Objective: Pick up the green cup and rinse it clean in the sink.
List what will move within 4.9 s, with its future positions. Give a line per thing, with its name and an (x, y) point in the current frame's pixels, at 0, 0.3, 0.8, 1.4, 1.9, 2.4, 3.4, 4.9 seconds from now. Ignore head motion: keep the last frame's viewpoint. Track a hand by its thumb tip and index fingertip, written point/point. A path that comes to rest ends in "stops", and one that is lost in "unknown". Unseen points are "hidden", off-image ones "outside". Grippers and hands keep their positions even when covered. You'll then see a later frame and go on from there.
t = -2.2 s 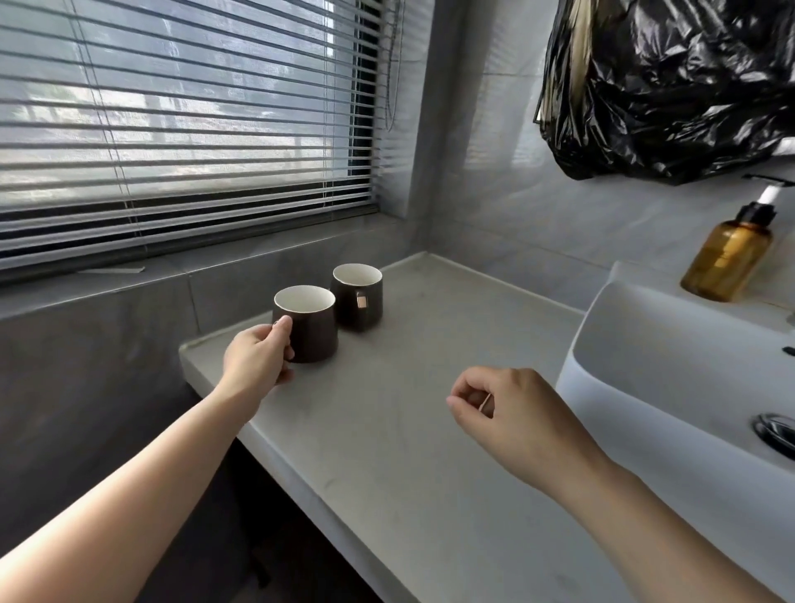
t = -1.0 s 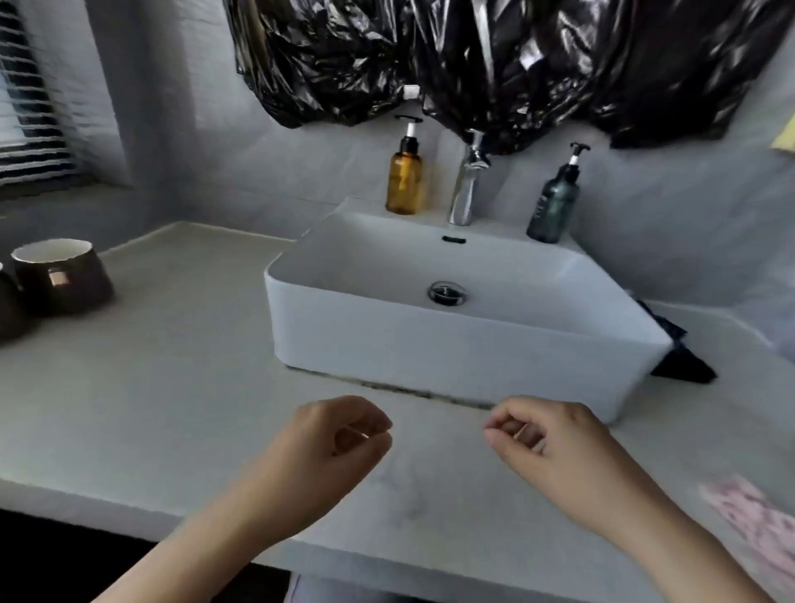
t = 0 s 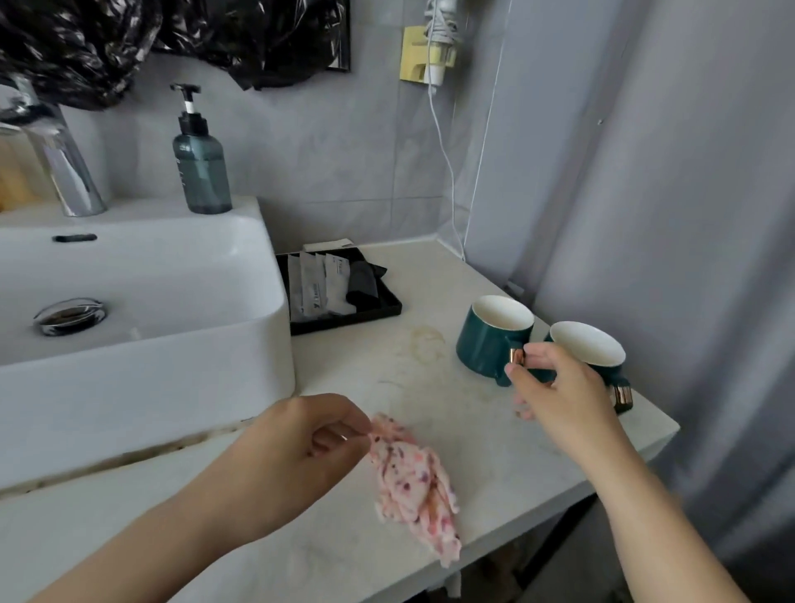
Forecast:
green cup: (494, 337) (493, 335) (438, 316) (72, 301) outside (47, 256) (12, 234) outside
left hand: (366, 434)/(374, 439) (362, 431)/(369, 435) (321, 377)/(323, 395) outside/(74, 281) outside outside/(9, 261) outside outside
right hand: (506, 366)/(512, 354) (500, 347)/(505, 369) (473, 318)/(467, 355) (186, 290)/(178, 329) (2, 189)/outside (135, 269)/(103, 273) (97, 238)/(93, 202) (72, 178)/(56, 183)

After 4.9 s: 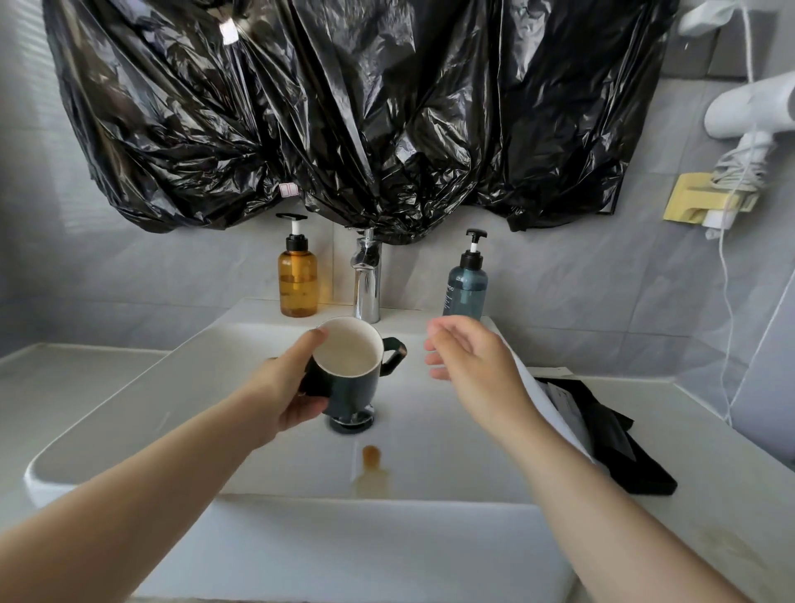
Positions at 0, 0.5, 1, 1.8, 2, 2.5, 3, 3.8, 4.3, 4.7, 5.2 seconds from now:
green cup: (347, 367) (340, 324) (342, 326) (354, 327) (366, 327) (377, 329) (376, 338) (350, 313) (338, 317) (313, 289) (338, 328)
chrome faucet lever: (368, 236) (368, 236) (360, 213) stops
left hand: (325, 326)/(319, 367) (322, 290)/(320, 324) (322, 291)/(321, 323) (337, 299)/(341, 325) (346, 304)/(350, 326) (349, 312)/(361, 324) (343, 309)/(357, 336) (328, 291)/(337, 288) (350, 307)/(322, 281) (328, 315)/(314, 259) (334, 304)/(320, 303)
right hand: (432, 324)/(423, 328) (371, 239)/(365, 246) (364, 217)/(357, 210) (372, 308)/(385, 328) (381, 300)/(397, 320) (397, 296)/(409, 317) (395, 298)/(413, 319) (379, 309)/(377, 324) (385, 297)/(381, 308) (381, 304)/(381, 312) (373, 311)/(374, 309)

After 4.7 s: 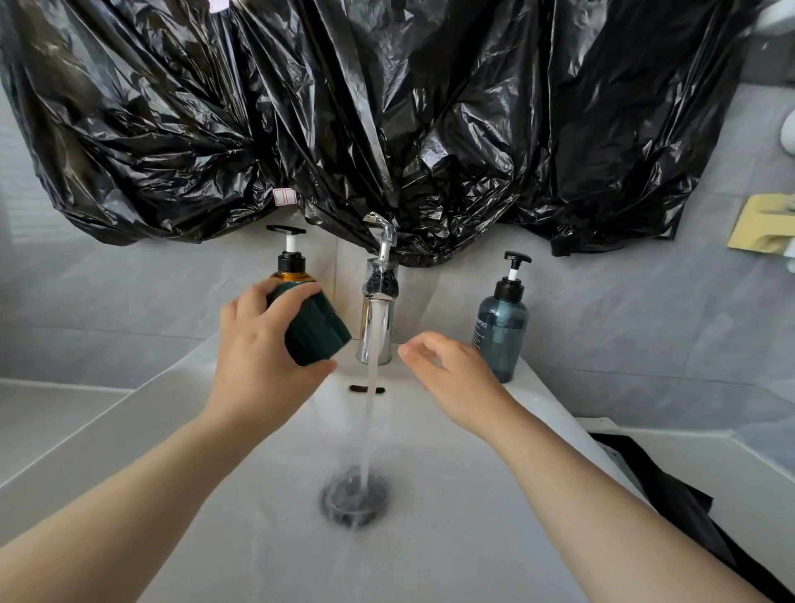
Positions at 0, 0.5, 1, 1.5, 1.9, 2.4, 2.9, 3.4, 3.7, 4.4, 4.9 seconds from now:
green cup: (312, 323) (342, 375) (353, 357) (354, 356) (356, 365) (349, 348) (352, 366) (350, 361) (347, 364) (340, 365) (368, 380)
left hand: (330, 358)/(314, 283) (338, 344)/(319, 340) (362, 351)/(324, 333) (376, 359)/(331, 331) (365, 353)/(323, 319) (364, 353)/(326, 319) (369, 362)/(326, 334) (364, 355)/(333, 318) (357, 352)/(319, 328) (347, 331)/(324, 341) (356, 351)/(357, 385)
right hand: (400, 345)/(400, 355) (390, 354)/(389, 348) (388, 377)/(375, 376) (396, 370)/(382, 380) (399, 372)/(398, 394) (388, 371)/(373, 384) (392, 377)/(378, 388) (388, 373)/(382, 393) (388, 372)/(395, 383) (376, 355)/(373, 341) (404, 350)/(428, 367)

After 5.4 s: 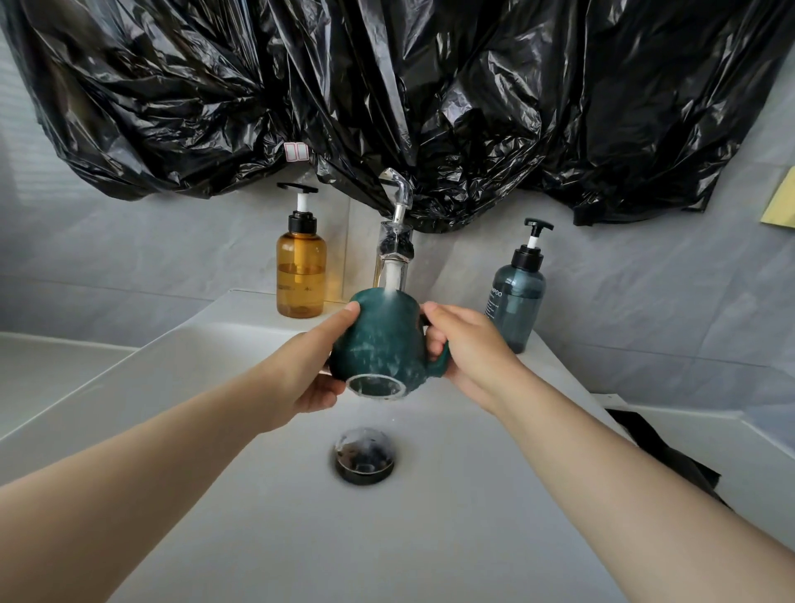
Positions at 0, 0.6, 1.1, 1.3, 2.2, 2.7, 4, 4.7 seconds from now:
green cup: (381, 343) (376, 339) (380, 342) (396, 333) (399, 334) (387, 339) (383, 329) (410, 339)
left hand: (354, 304)/(353, 351) (352, 310)/(363, 333) (357, 317)/(370, 330) (363, 316)/(371, 316) (372, 299)/(376, 317) (358, 286)/(369, 329) (358, 285)/(365, 322) (368, 318)/(374, 341)
right hand: (426, 307)/(419, 321) (396, 295)/(384, 303) (418, 298)/(406, 312) (426, 297)/(408, 317) (428, 292)/(388, 332) (416, 296)/(384, 327) (417, 297)/(386, 332) (444, 305)/(426, 352)

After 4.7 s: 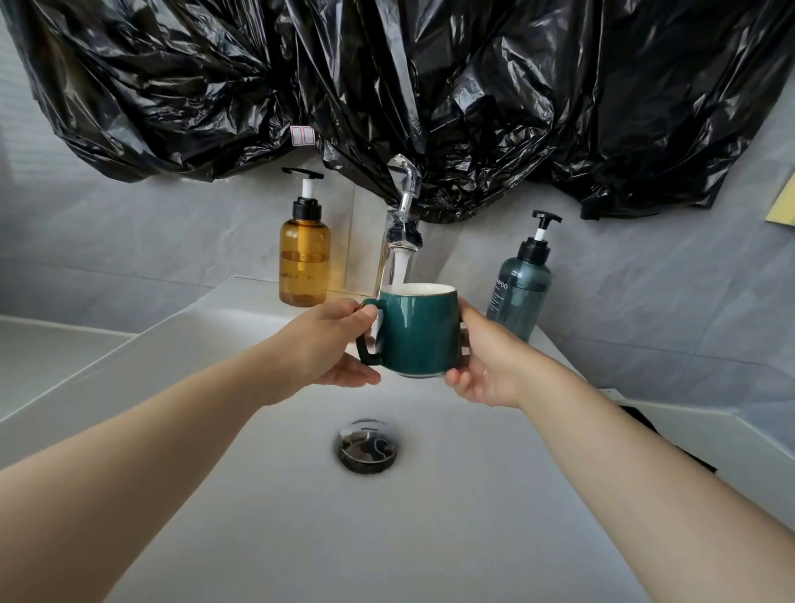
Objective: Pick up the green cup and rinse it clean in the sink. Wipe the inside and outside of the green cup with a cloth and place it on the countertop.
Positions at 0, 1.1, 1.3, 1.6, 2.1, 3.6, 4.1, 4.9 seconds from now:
green cup: (416, 329) (370, 328) (380, 336) (405, 381) (415, 396) (461, 319) (460, 322) (450, 350)
left hand: (374, 306)/(380, 330) (341, 292)/(347, 311) (354, 294)/(355, 315) (393, 302)/(380, 339) (369, 346)/(366, 382) (391, 349)/(394, 286) (387, 350)/(393, 288) (424, 332)/(425, 367)
right hand: (450, 296)/(432, 343) (425, 234)/(422, 203) (459, 301)/(445, 310) (473, 325)/(430, 381) (460, 351)/(433, 391) (500, 309)/(471, 290) (492, 311)/(468, 292) (544, 321)/(508, 343)

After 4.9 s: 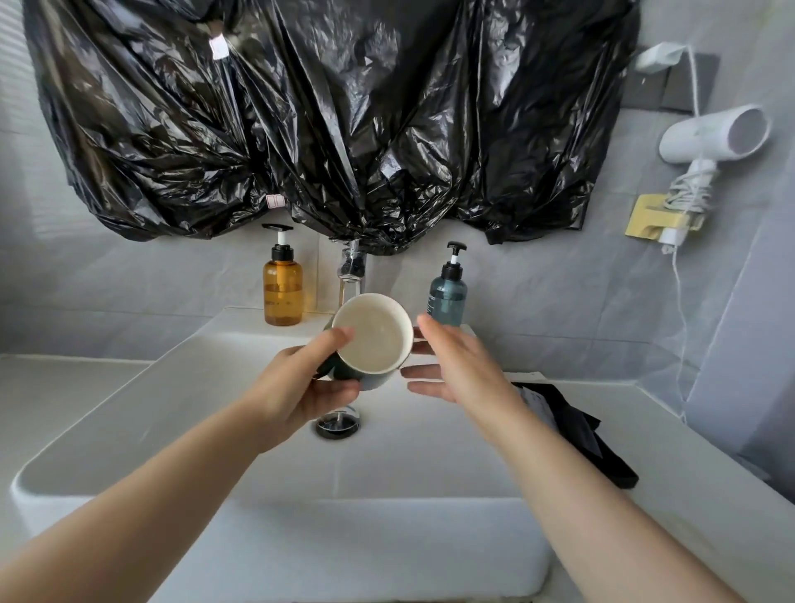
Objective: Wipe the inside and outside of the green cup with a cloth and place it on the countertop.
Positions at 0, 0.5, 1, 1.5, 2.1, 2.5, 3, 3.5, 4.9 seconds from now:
green cup: (369, 341) (534, 597) outside outside (363, 339) (351, 335) (345, 341) (336, 349) (338, 341)
pink patterned cloth: hidden outside outside outside (482, 397) (442, 377) (379, 347) (363, 366) (362, 356)
left hand: (351, 331)/(357, 353) (507, 565)/outside outside outside (349, 318)/(351, 347) (341, 315)/(343, 344) (346, 332)/(354, 362) (344, 334)/(349, 364) (339, 331)/(330, 349)
right hand: (417, 319)/(404, 334) (726, 546)/(712, 525) outside outside (514, 256)/(497, 301) (454, 288)/(443, 292) (389, 309)/(379, 300) (362, 360)/(353, 329) (359, 367)/(346, 344)

